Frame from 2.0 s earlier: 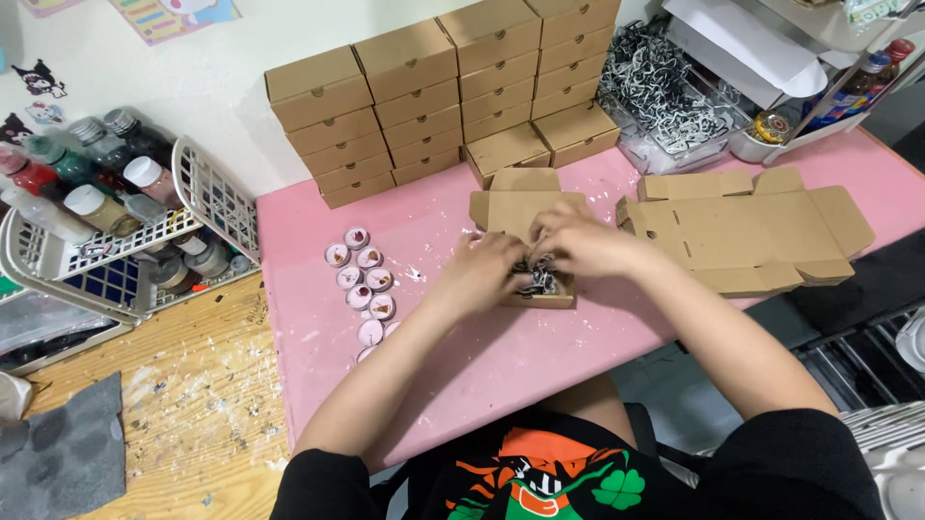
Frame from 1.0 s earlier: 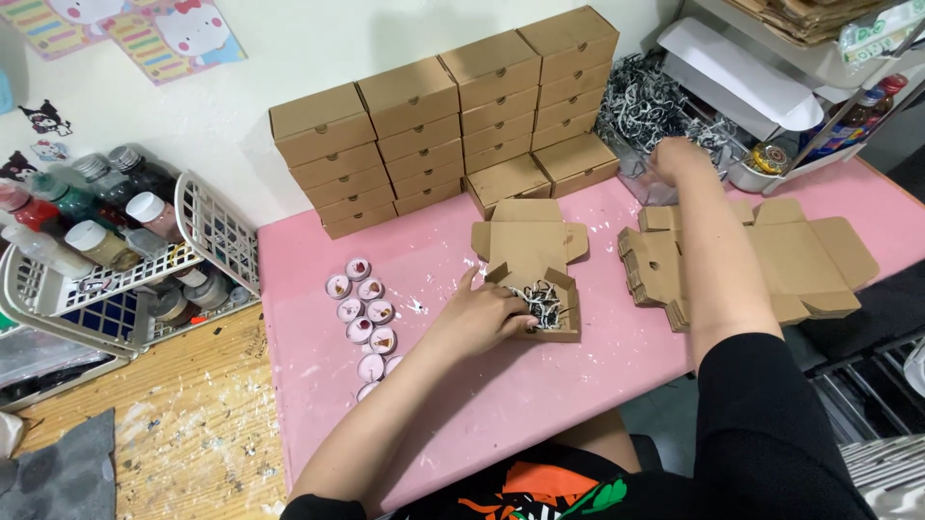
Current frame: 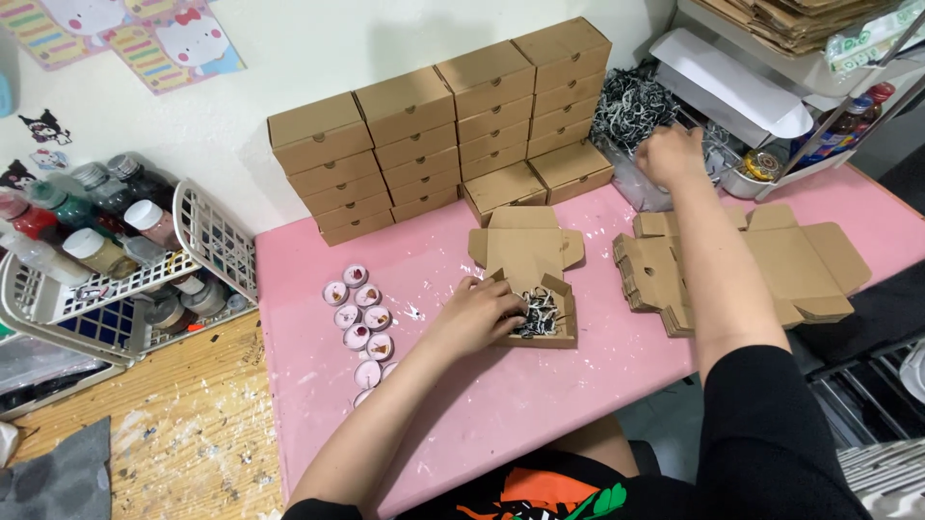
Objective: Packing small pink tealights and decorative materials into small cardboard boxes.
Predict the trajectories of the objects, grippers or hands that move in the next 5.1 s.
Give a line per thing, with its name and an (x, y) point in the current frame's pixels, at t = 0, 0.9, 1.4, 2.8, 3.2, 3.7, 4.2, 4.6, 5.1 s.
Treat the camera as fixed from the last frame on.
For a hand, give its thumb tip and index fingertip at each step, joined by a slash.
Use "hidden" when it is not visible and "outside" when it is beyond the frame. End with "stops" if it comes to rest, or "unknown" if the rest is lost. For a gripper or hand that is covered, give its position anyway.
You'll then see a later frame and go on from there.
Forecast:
small brown cardboard box: (532, 308) (526, 324) (513, 326) stops
small clear plastic bag: hidden (653, 147) (519, 196) (456, 338) (436, 314) (395, 267) (407, 274) (431, 310) (442, 311)
small pink tealight: (390, 371) (390, 371) (390, 371) (390, 371) (390, 371) (390, 371) (415, 349) (426, 268) (431, 318)
left hand: (520, 324)/(520, 313) (519, 314)/(521, 292) (481, 257)/(459, 226) (467, 311)/(459, 294) (439, 279)/(433, 271) (392, 248)/(379, 242) (420, 266)/(414, 259) (446, 296)/(447, 284) (456, 284)/(456, 273)
right hand: (641, 162)/(642, 160) (679, 128)/(677, 121) (554, 204)/(552, 207) (490, 307)/(484, 294) (490, 318)/(487, 313) (450, 352)/(450, 330) (432, 366)/(421, 329) (475, 270)/(442, 238) (488, 257)/(470, 229)

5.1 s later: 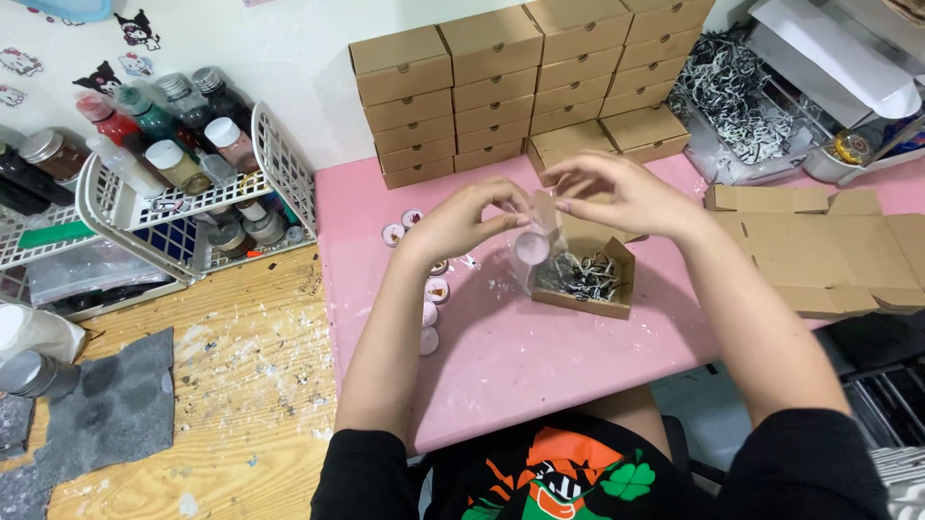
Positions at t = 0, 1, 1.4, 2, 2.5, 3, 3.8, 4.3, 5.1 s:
small brown cardboard box: (584, 274) (584, 274) (588, 281) (590, 269) (577, 247) (577, 247) (577, 243) (564, 236) (514, 157)
small clear plastic bag: (535, 246) (594, 268) (586, 277) (574, 259) (574, 259) (574, 259) hidden hidden hidden
small pink tealight: (532, 247) (625, 274) (624, 258) (624, 258) (624, 258) (624, 258) hidden hidden hidden
left hand: (527, 230)/(528, 220) (554, 230)/(545, 211) (557, 321)/(528, 231) (557, 314)/(525, 236) (552, 288)/(510, 226) (549, 284)/(509, 235) (532, 261)/(516, 229) (531, 272)/(527, 240) (494, 189)/(486, 158)
right hand: (564, 207)/(547, 177) (602, 273)/(606, 246) (621, 260)/(622, 255) (618, 240)/(638, 210) (588, 262)/(598, 223) (582, 265)/(598, 233) (585, 263)/(580, 237) (564, 274)/(560, 238) (563, 195)/(577, 150)

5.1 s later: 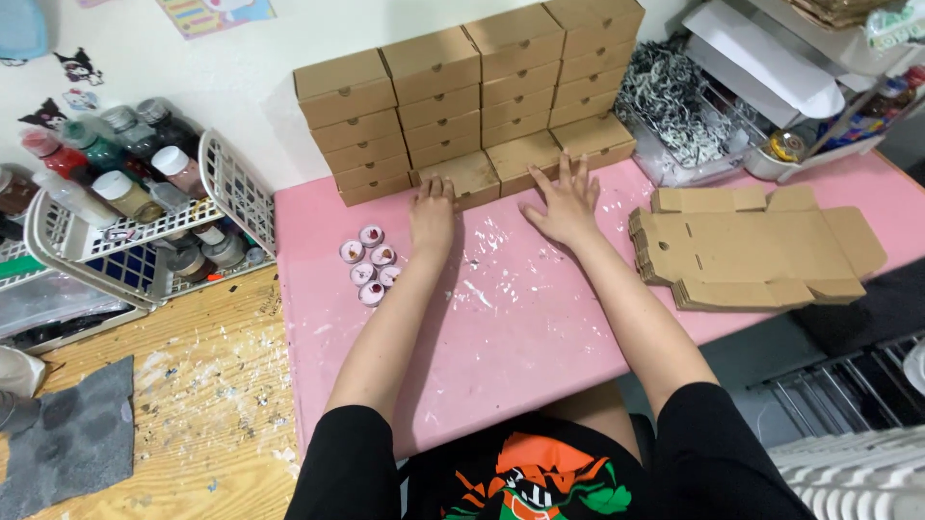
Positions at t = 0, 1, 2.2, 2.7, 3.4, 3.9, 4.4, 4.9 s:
small brown cardboard box: (756, 246) (785, 217) (510, 218) (500, 224) (524, 231) (529, 233) (527, 251) (530, 239)
left hand: (454, 207)/(445, 177) (649, 285)/(658, 271) (514, 279)/(472, 208) (441, 232)/(428, 214) (519, 295)/(485, 223) (503, 258)/(482, 227) (499, 268)/(497, 249) (496, 256)/(481, 218)
right hand: (520, 210)/(530, 166) (709, 197)/(717, 210) (537, 287)/(524, 279) (587, 237)/(560, 207) (565, 263)/(570, 204) (545, 255)/(549, 222) (539, 260)/(536, 256) (585, 235)/(567, 202)

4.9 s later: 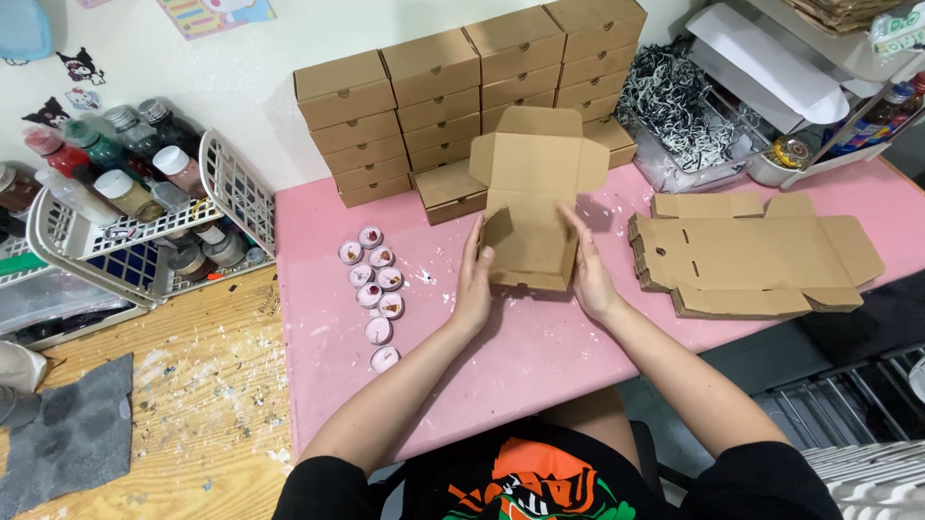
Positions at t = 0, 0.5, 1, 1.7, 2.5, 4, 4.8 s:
small brown cardboard box: (530, 238) (535, 264) (558, 270) (561, 270) (561, 270) (548, 280) (555, 278)
bunch of black and white shredded paper: hidden hidden hidden (749, 117) (668, 62) (556, 285) (564, 276)
left hand: (496, 255)/(481, 217) (500, 257)/(495, 235) (552, 268)/(550, 252) (724, 156)/(732, 91) (648, 67)/(654, 69) (553, 302)/(546, 301) (554, 299)/(547, 288)
right hand: (585, 235)/(568, 201) (573, 239)/(577, 229) (692, 159)/(716, 126) (732, 127)/(732, 109) (749, 154)/(730, 133) (711, 130)/(700, 118) (664, 163)/(673, 152)

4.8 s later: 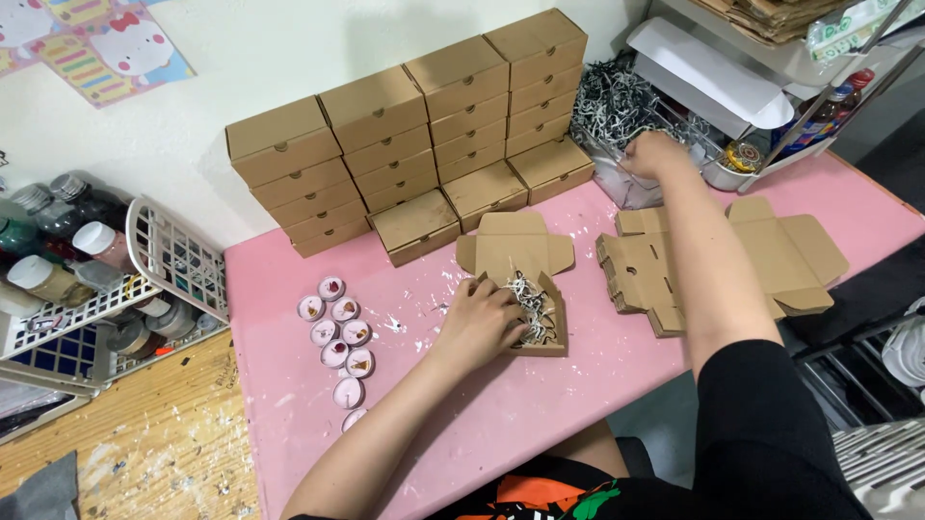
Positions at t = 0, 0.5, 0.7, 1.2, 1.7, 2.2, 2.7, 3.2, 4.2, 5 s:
small brown cardboard box: (523, 308) (524, 313) (525, 317) (509, 341) stops
small clear plastic bag: hidden (629, 157) (629, 169) (520, 244) (421, 394) (407, 382) (388, 354) (332, 319) (351, 459) (401, 390)
small pink tealight: (354, 420) (354, 420) (354, 420) (354, 420) (354, 420) (354, 420) (354, 420) (354, 420) (414, 299) (431, 315)
bunch of black and white shredded paper: (530, 309) (530, 316) (534, 323) (486, 381) stops
left hand: (525, 329)/(518, 317) (526, 324)/(521, 311) (529, 328)/(527, 305) (486, 266)/(460, 218) (455, 316)/(459, 292) (437, 312)/(436, 303) (393, 272)/(390, 268) (370, 265)/(355, 259) (420, 334)/(420, 322) (429, 282)/(424, 273)
right hand: (618, 169)/(625, 157) (640, 147)/(639, 136) (650, 158)/(644, 122) (559, 208)/(577, 180) (477, 303)/(470, 261) (470, 297)/(460, 275) (458, 328)/(454, 330) (380, 474)/(393, 406) (443, 300)/(409, 272) (473, 298)/(452, 279)

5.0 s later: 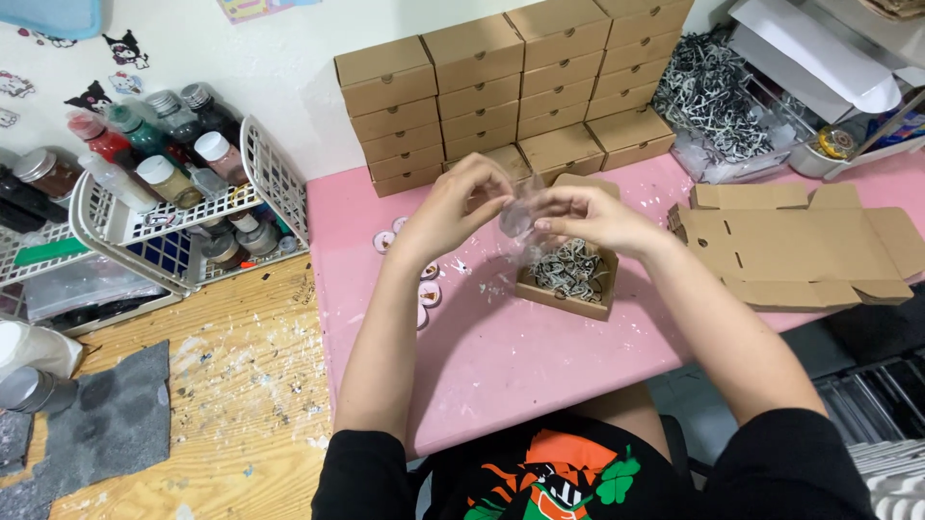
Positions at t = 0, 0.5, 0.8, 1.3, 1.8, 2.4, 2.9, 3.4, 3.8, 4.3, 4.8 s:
small brown cardboard box: (569, 274) (569, 274) (567, 272) (579, 268) (574, 252) (565, 237) (558, 236) (557, 234) (555, 235) (575, 229) (621, 126)
small clear plastic bag: (523, 224) (596, 236) (572, 256) (583, 239) (583, 239) (583, 239) hidden hidden hidden hidden hidden
small pink tealight: (517, 218) (586, 241) (565, 268) (572, 252) (572, 252) (572, 252) hidden hidden hidden hidden hidden
left hand: (509, 202)/(505, 194) (536, 228)/(517, 183) (543, 312)/(526, 214) (559, 304)/(538, 230) (558, 290)/(516, 213) (553, 276)/(519, 208) (548, 270)/(503, 215) (535, 247)/(520, 216) (539, 254)/(527, 228) (537, 242)/(525, 216) (503, 202)/(495, 181)
right hand: (542, 229)/(523, 211) (603, 228)/(596, 202) (572, 262)/(565, 235) (620, 243)/(622, 256) (615, 234)/(644, 207) (604, 235)/(600, 232) (584, 256)/(591, 221) (586, 249)/(591, 214) (579, 257)/(578, 239) (549, 270)/(581, 221) (616, 159)/(624, 110)

